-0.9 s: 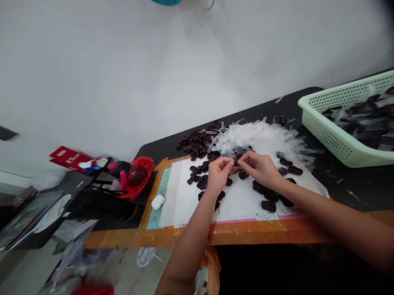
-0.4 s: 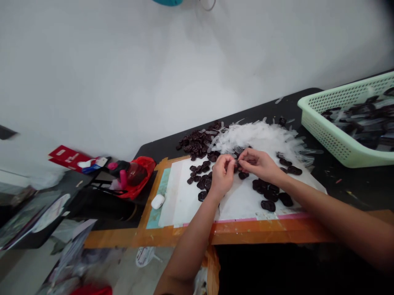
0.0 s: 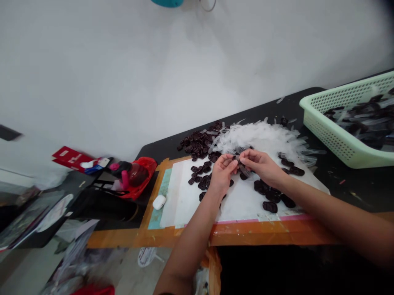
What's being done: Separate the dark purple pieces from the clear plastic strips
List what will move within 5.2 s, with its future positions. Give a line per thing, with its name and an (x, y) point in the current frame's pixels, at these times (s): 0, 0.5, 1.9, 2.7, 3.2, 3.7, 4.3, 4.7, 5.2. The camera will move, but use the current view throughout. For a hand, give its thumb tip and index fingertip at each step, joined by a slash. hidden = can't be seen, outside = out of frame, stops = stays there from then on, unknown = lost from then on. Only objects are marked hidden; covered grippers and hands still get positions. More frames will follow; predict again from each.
dark purple piece with clear strip: (239, 161) (239, 156) (238, 163) (315, 101) (338, 106) stops
left hand: (238, 161)/(232, 158) (242, 162)/(241, 159) (235, 161)/(238, 162) (243, 168)/(238, 170) (235, 164)/(232, 166) (231, 158)/(230, 161) stops
right hand: (241, 159)/(241, 161) (242, 156)/(242, 159) (239, 161)/(243, 163) (303, 125)/(295, 111) (256, 176)/(256, 176) (247, 154)/(245, 154) (242, 158)/(243, 159) (243, 163)/(243, 164) (244, 164)/(241, 165)

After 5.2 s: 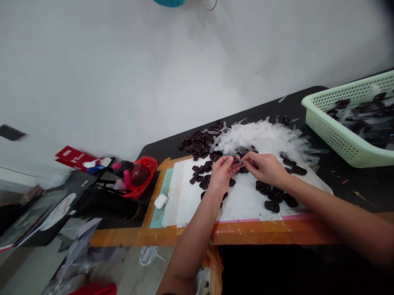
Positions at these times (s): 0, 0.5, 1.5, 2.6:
small dark purple piece: (235, 161) (238, 161) (239, 200) hidden
clear plastic strip: (239, 159) (240, 159) (239, 167) (236, 160)
left hand: (234, 157)/(232, 159) (240, 159)/(239, 159) (237, 167)/(237, 169) (232, 159)/(232, 163)
right hand: (246, 163)/(243, 164) (245, 163)/(245, 165) (243, 170)/(241, 171) (239, 190)/(237, 193)

